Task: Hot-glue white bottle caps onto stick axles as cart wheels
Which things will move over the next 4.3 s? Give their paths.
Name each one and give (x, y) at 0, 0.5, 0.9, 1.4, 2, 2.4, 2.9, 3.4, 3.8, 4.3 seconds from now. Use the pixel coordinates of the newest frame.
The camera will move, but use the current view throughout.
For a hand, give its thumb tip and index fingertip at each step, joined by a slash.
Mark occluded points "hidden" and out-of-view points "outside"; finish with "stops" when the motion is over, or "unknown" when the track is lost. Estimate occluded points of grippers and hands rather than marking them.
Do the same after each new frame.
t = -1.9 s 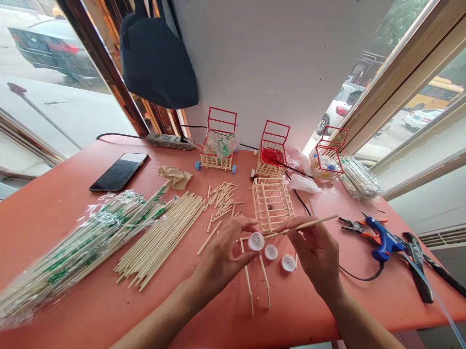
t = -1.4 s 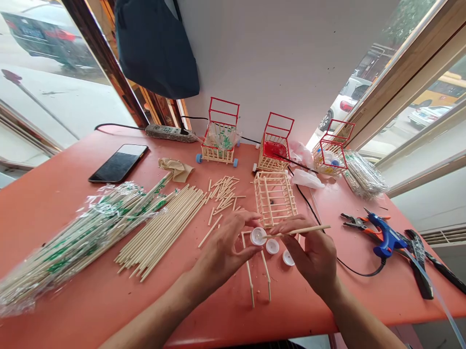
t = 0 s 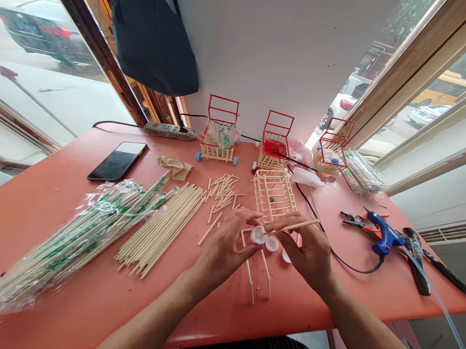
right hand: (279, 229)/(274, 232) (279, 227)/(273, 233) (279, 228)/(273, 233) (278, 228)/(272, 233) (276, 227)/(272, 234) (276, 228)/(271, 231) (272, 230)/(267, 231) stops

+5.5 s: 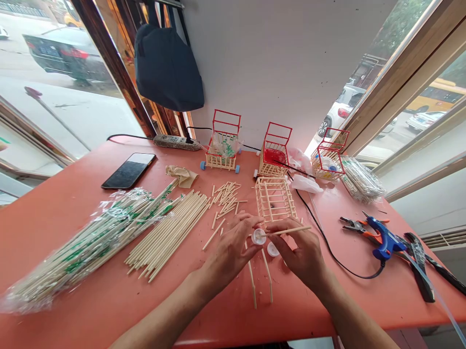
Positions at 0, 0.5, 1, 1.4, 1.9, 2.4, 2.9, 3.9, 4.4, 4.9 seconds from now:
white bottle cap: (258, 237) (258, 237) (257, 235) (257, 235) (255, 229) (254, 230) (255, 229) (249, 221) stops
left hand: (260, 239)/(265, 223) (258, 237)/(266, 223) (257, 238)/(258, 230) (258, 238)/(261, 228) (257, 234)/(263, 216) (259, 235)/(254, 224) (259, 234)/(257, 222) (255, 231)/(249, 214) (257, 235)/(251, 217) (258, 234)/(252, 217)
right hand: (271, 233)/(267, 232) (273, 232)/(268, 238) (276, 231)/(268, 235) (275, 232)/(265, 235) (278, 226)/(271, 225) (278, 224)/(270, 224) (282, 224)/(274, 223) (285, 229)/(275, 225) (282, 237)/(274, 231) (284, 221)/(272, 221)

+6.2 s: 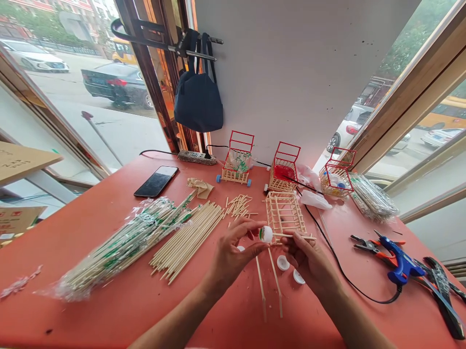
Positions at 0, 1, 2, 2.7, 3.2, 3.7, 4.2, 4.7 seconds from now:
wooden axle stick: (293, 237) (300, 246) (299, 255) (299, 244) (299, 236) (296, 239) (296, 239) (300, 251)
right hand: (292, 232)/(283, 233) (292, 242)/(283, 239) (292, 252)/(280, 246) (292, 242)/(283, 239) (297, 232)/(288, 231) (293, 235)/(285, 234) (293, 236)/(285, 235) (292, 246)/(282, 244)

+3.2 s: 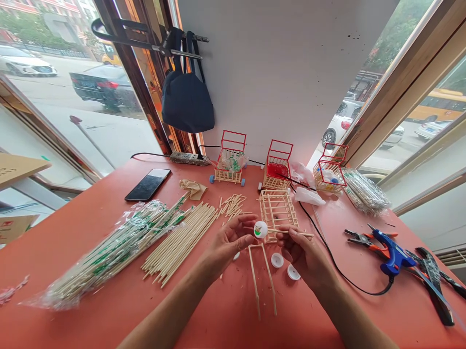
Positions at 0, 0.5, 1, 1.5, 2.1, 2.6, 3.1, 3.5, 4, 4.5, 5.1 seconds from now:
wooden axle stick: (290, 233) (287, 236) (287, 236) (291, 247) (291, 252) (292, 238) (293, 238) (291, 242) (291, 242) (294, 241) (296, 240)
left hand: (255, 237)/(257, 219) (261, 240)/(258, 226) (261, 241)/(255, 225) (261, 242)/(255, 227) (262, 245)/(257, 230) (259, 244)/(253, 219) (247, 229)/(250, 226) (250, 231)/(253, 234) (250, 230)/(254, 230) (246, 227)/(247, 234) (251, 231)/(245, 227)
right hand: (287, 229)/(280, 228) (284, 232)/(277, 232) (284, 233)/(277, 232) (282, 243)/(273, 242) (281, 248)/(271, 244) (287, 234)/(278, 234) (287, 235)/(278, 232) (282, 238)/(272, 238) (283, 239)/(273, 239) (285, 237)/(275, 237) (288, 235)/(278, 233)

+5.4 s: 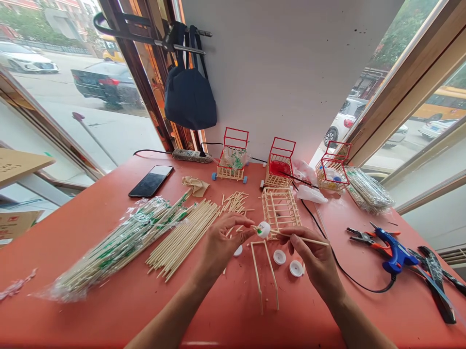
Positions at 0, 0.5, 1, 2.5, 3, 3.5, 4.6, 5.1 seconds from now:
white bottle cap: (263, 230) (263, 230) (262, 230) (325, 197) (366, 193) (381, 195) (309, 210) (285, 222)
wooden axle stick: (298, 238) (297, 239) (297, 239) (361, 218) (385, 209) (398, 210) (343, 222) (321, 229)
left hand: (254, 228)/(253, 226) (250, 227)/(250, 229) (254, 228)/(256, 231) (137, 182)/(125, 182) (99, 157)/(90, 159) unknown
right hand: (290, 234)/(280, 233) (289, 235)/(279, 234) (289, 234)/(278, 234) (354, 212)/(348, 206) (393, 212)/(387, 206) (401, 212)/(400, 209) (341, 218)/(332, 214) (316, 226)/(305, 224)

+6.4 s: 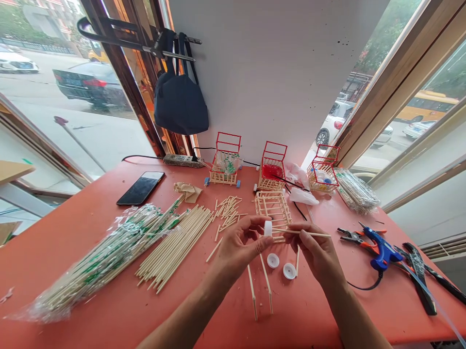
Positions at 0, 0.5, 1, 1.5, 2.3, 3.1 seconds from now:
white bottle cap: (268, 229) (264, 226) (265, 219) (261, 218) (254, 221) (265, 227)
wooden axle stick: (301, 233) (296, 235) (297, 235) (289, 235) (278, 240) (274, 245)
left hand: (273, 236)/(269, 220) (270, 233)/(266, 216) (271, 233)/(267, 218) (259, 226)/(263, 215) (259, 226)/(258, 217) (266, 229)/(276, 228)
right hand: (301, 230)/(290, 226) (303, 233)/(289, 231) (299, 236)/(289, 234) (317, 239)/(284, 237) (290, 255)/(274, 246) (276, 250)/(266, 249)

